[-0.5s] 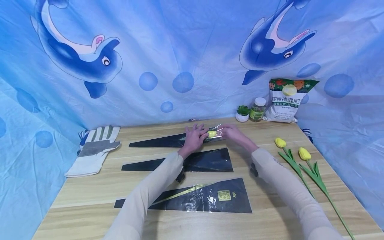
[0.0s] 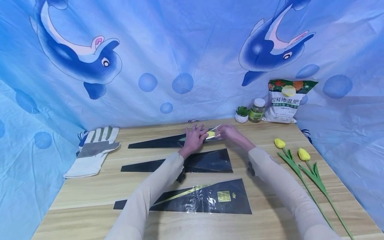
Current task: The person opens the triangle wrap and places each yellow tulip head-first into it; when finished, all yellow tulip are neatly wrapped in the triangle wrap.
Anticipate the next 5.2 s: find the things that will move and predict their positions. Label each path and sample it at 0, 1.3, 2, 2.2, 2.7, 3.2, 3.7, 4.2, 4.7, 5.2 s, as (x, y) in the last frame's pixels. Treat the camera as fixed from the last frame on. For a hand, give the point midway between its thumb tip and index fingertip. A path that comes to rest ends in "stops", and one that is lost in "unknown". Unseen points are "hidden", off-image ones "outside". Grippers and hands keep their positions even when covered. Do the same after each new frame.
yellow tulip: (202, 136) (192, 135) stops
black triangular flower wrap: (186, 163) (186, 163) (176, 162) stops
left hand: (205, 132) (197, 142) (206, 160) (206, 159) (205, 159) (205, 159) (205, 157) (205, 159) (202, 155) (205, 156)
right hand: (215, 131) (234, 136) (231, 151) (230, 151) (230, 152) (230, 153) (227, 151) (227, 152) (229, 150) (223, 146)

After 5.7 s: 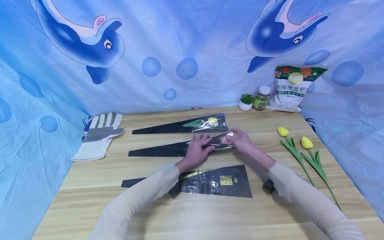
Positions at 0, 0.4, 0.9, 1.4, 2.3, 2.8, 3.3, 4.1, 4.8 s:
yellow tulip: (298, 157) (298, 157) (298, 157) (298, 157) (299, 160) (295, 163) (292, 161) (285, 153) (286, 128)
right hand: (227, 133) (229, 130) (260, 126) (299, 148) (298, 158) (294, 160) (290, 160) (282, 145) (293, 118)

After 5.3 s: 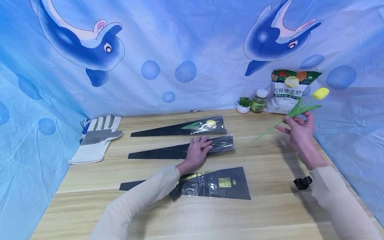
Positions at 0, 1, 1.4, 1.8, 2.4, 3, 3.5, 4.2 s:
yellow tulip: (281, 122) (266, 126) (263, 127) (260, 128) (253, 134) (246, 137) (237, 141) (234, 142)
right hand: (291, 113) (273, 120) (273, 119) (272, 120) (269, 127) (266, 131) (257, 135) (252, 137)

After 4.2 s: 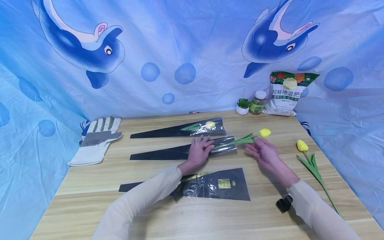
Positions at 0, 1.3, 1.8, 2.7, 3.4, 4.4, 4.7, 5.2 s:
yellow tulip: (233, 143) (226, 144) (225, 144) (222, 145) (222, 148) (222, 149) (220, 149) (217, 149)
right hand: (251, 138) (241, 143) (242, 140) (238, 141) (241, 147) (253, 143) (251, 143) (246, 143)

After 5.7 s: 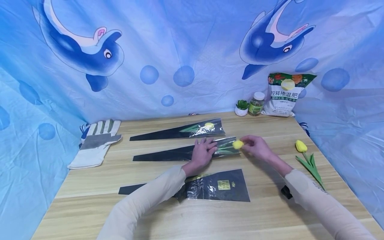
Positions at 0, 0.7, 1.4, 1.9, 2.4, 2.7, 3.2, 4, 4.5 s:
yellow tulip: (214, 150) (209, 149) (203, 150) stops
black triangular wrap with gold label: (190, 188) (190, 188) (190, 188) (190, 188) (190, 188) (188, 185) (188, 180) stops
left hand: (214, 146) (215, 146) (216, 146) (216, 145) (216, 164) (217, 180) (218, 176) (215, 174) (214, 172)
right hand: (239, 145) (237, 144) (231, 142) (238, 141) (254, 160) (253, 168) (250, 167) (248, 169) (247, 165)

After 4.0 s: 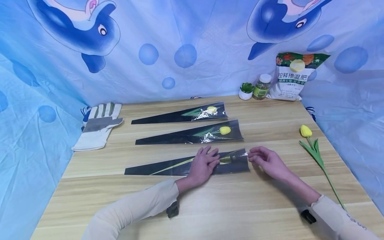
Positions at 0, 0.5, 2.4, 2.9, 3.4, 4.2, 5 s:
yellow tulip: (321, 163) (321, 163) hidden hidden hidden (309, 158) (304, 148)

